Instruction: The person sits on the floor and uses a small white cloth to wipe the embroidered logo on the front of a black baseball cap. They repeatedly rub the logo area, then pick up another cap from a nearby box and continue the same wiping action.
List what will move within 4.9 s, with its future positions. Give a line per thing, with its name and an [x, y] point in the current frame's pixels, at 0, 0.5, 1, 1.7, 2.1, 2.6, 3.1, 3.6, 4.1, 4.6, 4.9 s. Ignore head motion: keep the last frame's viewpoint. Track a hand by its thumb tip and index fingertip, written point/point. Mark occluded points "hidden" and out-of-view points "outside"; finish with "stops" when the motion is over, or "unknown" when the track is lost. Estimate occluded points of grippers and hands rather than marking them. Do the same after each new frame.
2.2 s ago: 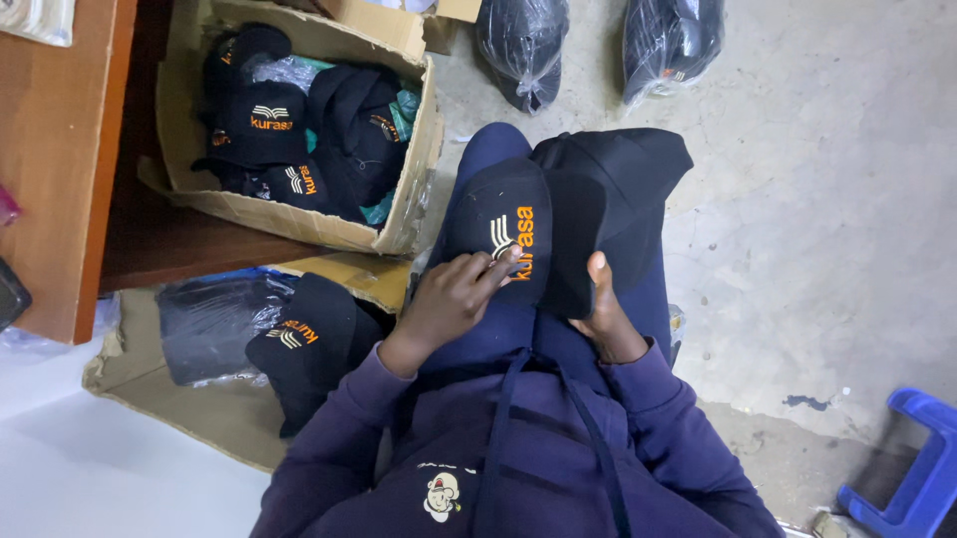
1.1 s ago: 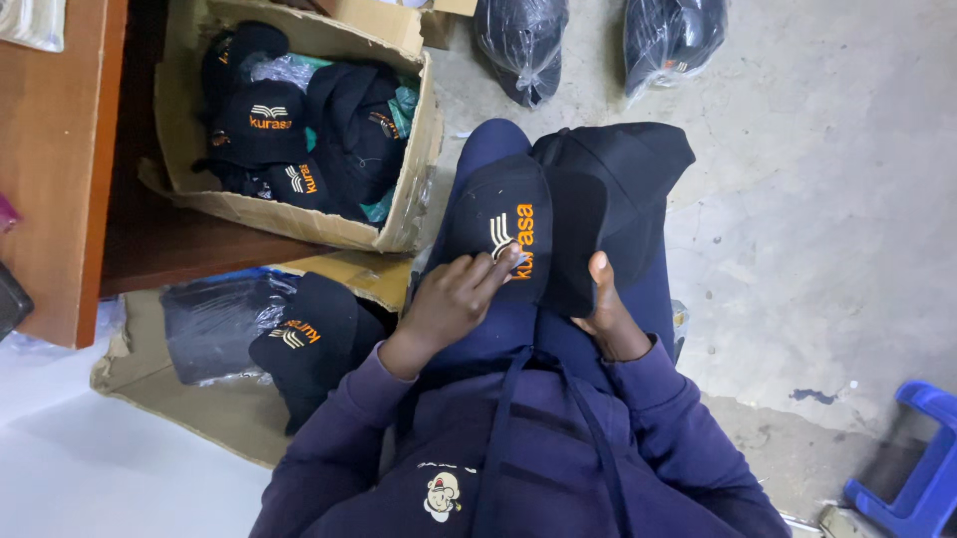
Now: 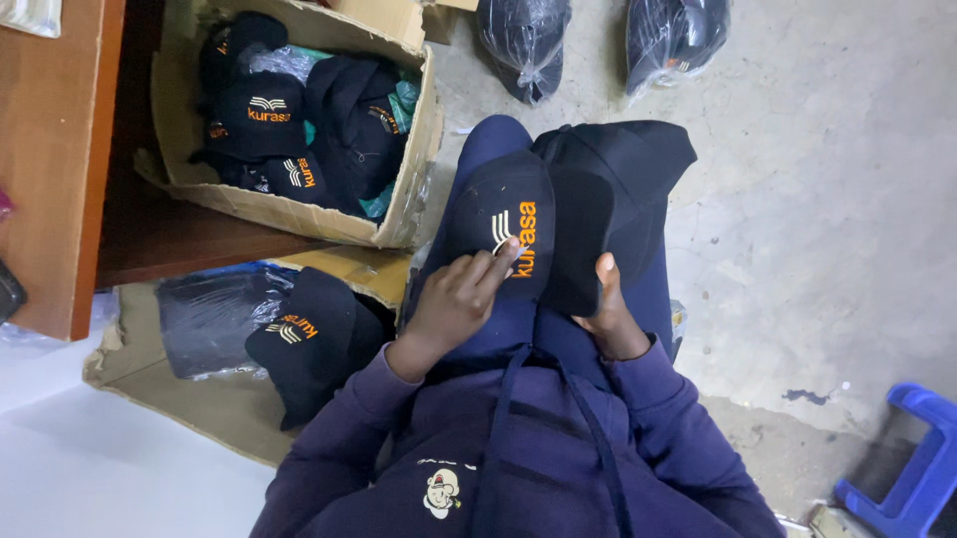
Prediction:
black kurasa baseball cap: [531, 232] [524, 235] [523, 234] [523, 232] [526, 232] [525, 233] [536, 238] [537, 239] [291, 298] [244, 307] [244, 307]
black kurasa baseball cap: [627, 179] [627, 179] [627, 179] [627, 179] [627, 179] [627, 179] [627, 179] [627, 179] [627, 179] [627, 179] [599, 205]
small pink thread snips: [508, 254] [512, 281] [517, 280] [511, 274] [472, 280] [427, 216] [357, 232] [288, 247] [219, 262] [310, 225] [364, 202]
left hand: [508, 280]/[518, 255] [509, 305]/[517, 276] [515, 303]/[523, 272] [512, 296]/[521, 271] [508, 297]/[479, 238] [442, 228]/[444, 207] [495, 260]/[521, 225] [467, 240]/[467, 199] [225, 284]/[223, 293] [491, 190]/[509, 167] [557, 135]/[567, 129]
right hand: [605, 266]/[544, 250] [611, 249]/[537, 246] [607, 246]/[536, 245] [610, 243]/[545, 231] [614, 240]/[552, 232] [617, 256]/[555, 245] [608, 265]/[553, 246] [638, 262]/[588, 244] [603, 243]/[539, 254] [546, 295]/[555, 335] [689, 249]/[644, 287]

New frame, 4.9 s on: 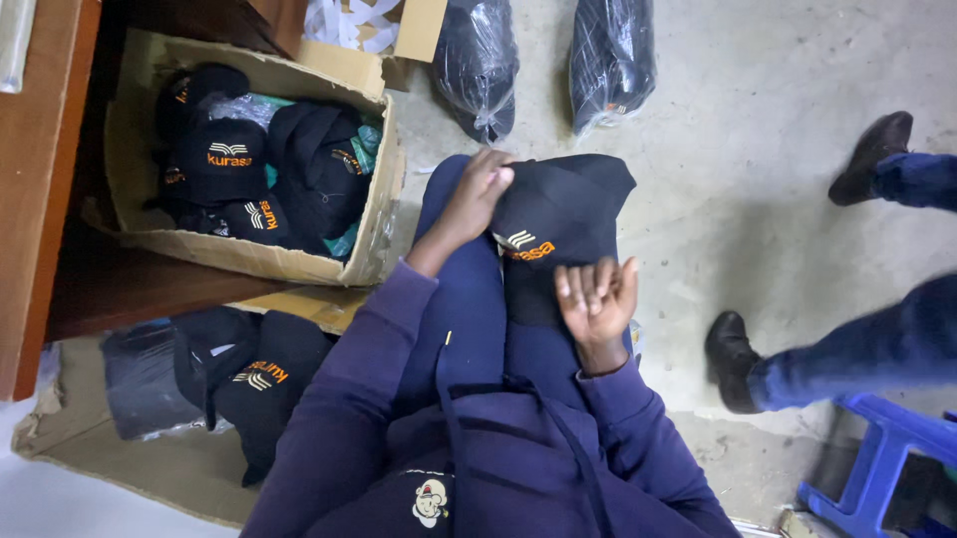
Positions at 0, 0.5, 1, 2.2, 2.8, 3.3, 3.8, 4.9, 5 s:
black kurasa baseball cap: [558, 232] [517, 232] [514, 237] [533, 255] [505, 267] stops
small pink thread snips: [336, 238] [422, 201] [421, 204] [448, 211] [460, 295] [466, 291] stops
left hand: [516, 171]/[525, 166] [443, 210]/[447, 223] [439, 197]/[440, 199] [447, 227]/[455, 217] [470, 319]/[464, 287] [470, 312]/[467, 287] [468, 313]/[467, 291] [469, 304]/[469, 289] [468, 303]/[470, 289]
right hand: [639, 269]/[603, 305] [640, 269]/[635, 267] [609, 263]/[565, 240] [588, 317]/[560, 278] [580, 292]/[539, 266] [564, 299]/[533, 261] [572, 288]/[536, 263] [586, 277]/[534, 259] [583, 276]/[535, 257]

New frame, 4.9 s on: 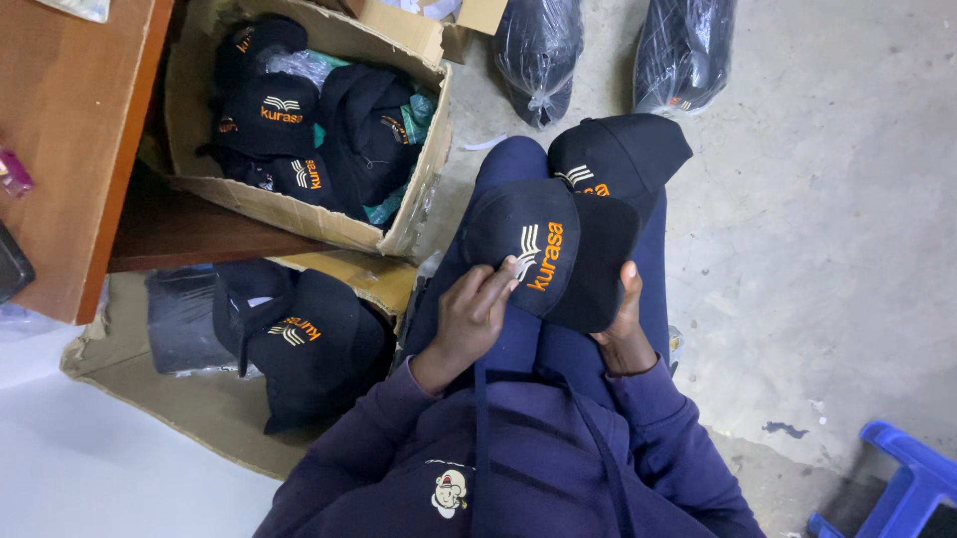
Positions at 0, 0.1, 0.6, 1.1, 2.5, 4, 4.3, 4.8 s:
small pink thread snips: [516, 275] [515, 274] [517, 272] [523, 270] [518, 269] [540, 273] stops
left hand: [515, 289]/[518, 274] [515, 288]/[519, 274] [522, 292]/[520, 272] [525, 293]/[523, 274] [520, 285]/[524, 270] [527, 290]/[539, 281] stops
right hand: [637, 276]/[583, 250] [634, 275]/[584, 249] [623, 286]/[582, 257] [620, 292]/[579, 263] [630, 282]/[574, 259] [625, 272]/[574, 251] [623, 274]/[573, 253] [634, 270]/[578, 248]

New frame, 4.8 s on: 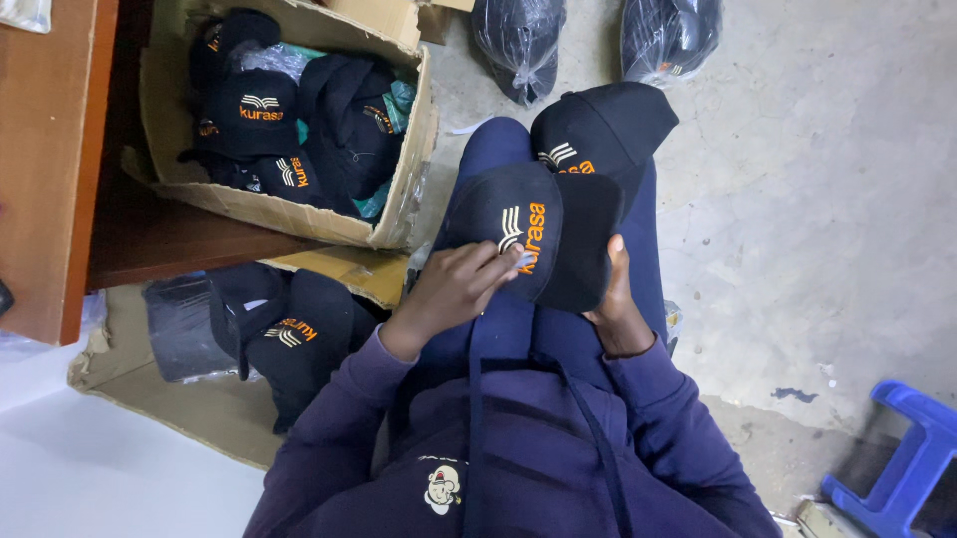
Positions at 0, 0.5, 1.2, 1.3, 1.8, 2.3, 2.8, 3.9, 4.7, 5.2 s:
right hand: [619, 248]/[562, 230] [625, 245]/[560, 234] [623, 239]/[560, 226] [627, 239]/[564, 227] [625, 244]/[563, 227] [593, 311]/[572, 244] stops

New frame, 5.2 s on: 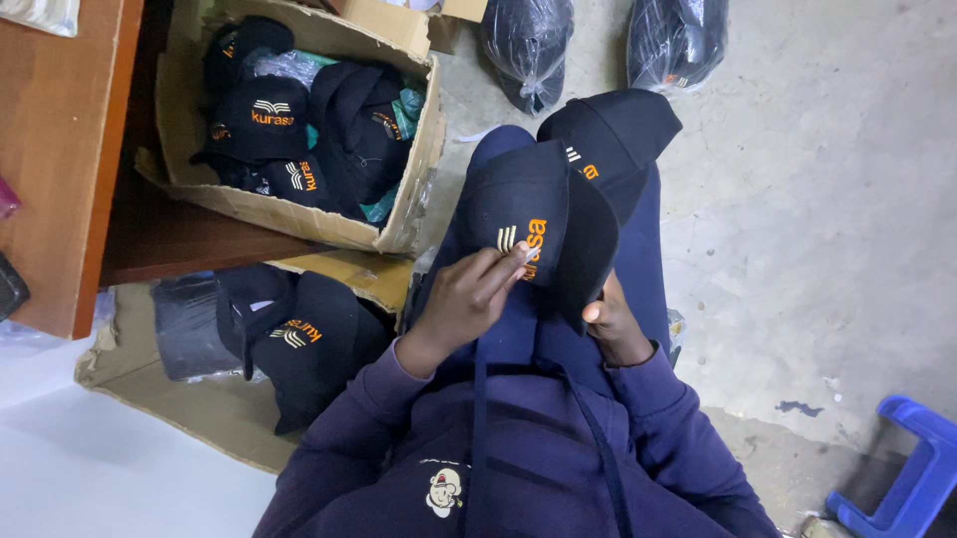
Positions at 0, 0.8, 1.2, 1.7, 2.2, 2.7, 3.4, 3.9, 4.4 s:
black kurasa baseball cap: [537, 229] [526, 235] [339, 213] [314, 280] stops
black kurasa baseball cap: [612, 145] [612, 145] [612, 145] [598, 172] [572, 232] [571, 217] [555, 225] stops
small pink thread snips: [526, 257] [469, 263] [438, 266] [422, 239] [490, 199] [487, 213] [520, 252] stops
left hand: [526, 277]/[532, 260] [581, 341]/[563, 254] [416, 281]/[428, 253] [433, 242]/[436, 229] [504, 215]/[508, 180] [500, 234]/[497, 195] [524, 280]/[523, 234] [524, 276]/[526, 249] [516, 268]/[528, 256]
right hand: [590, 320]/[576, 238] [532, 307]/[538, 278] [611, 242]/[640, 229] [608, 238]/[627, 234] [680, 256]/[637, 229] [668, 257]/[608, 229] [614, 279]/[580, 244] [619, 277]/[578, 243] [624, 272]/[577, 244]

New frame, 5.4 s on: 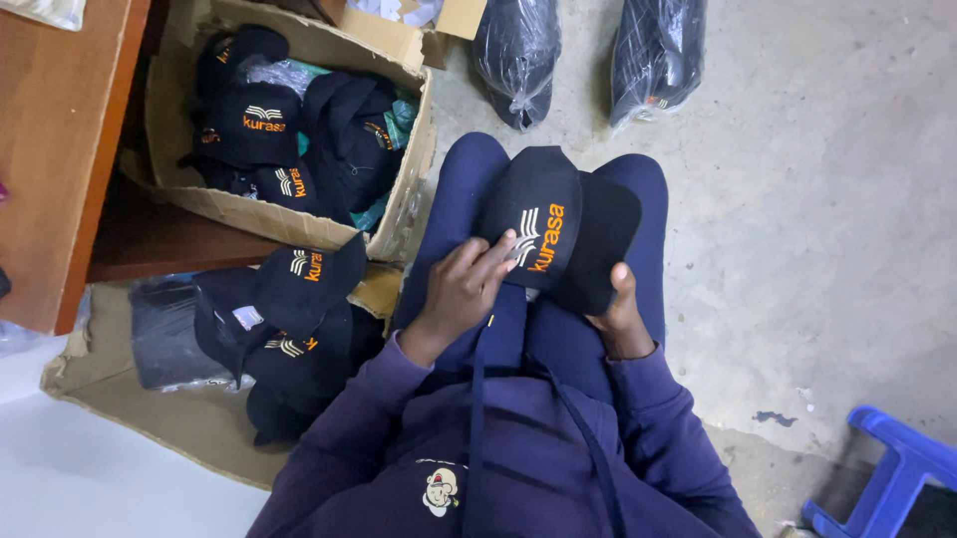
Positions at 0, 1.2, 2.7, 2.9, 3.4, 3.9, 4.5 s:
small pink thread snips: [513, 251] [517, 253] [543, 271] stops
left hand: [514, 272]/[517, 247] [519, 274]/[520, 248] [540, 291]/[545, 268] stops
right hand: [621, 277]/[580, 248] [624, 273]/[572, 250] [635, 242]/[581, 221] [622, 238]/[573, 220] [629, 244]/[572, 225] stops

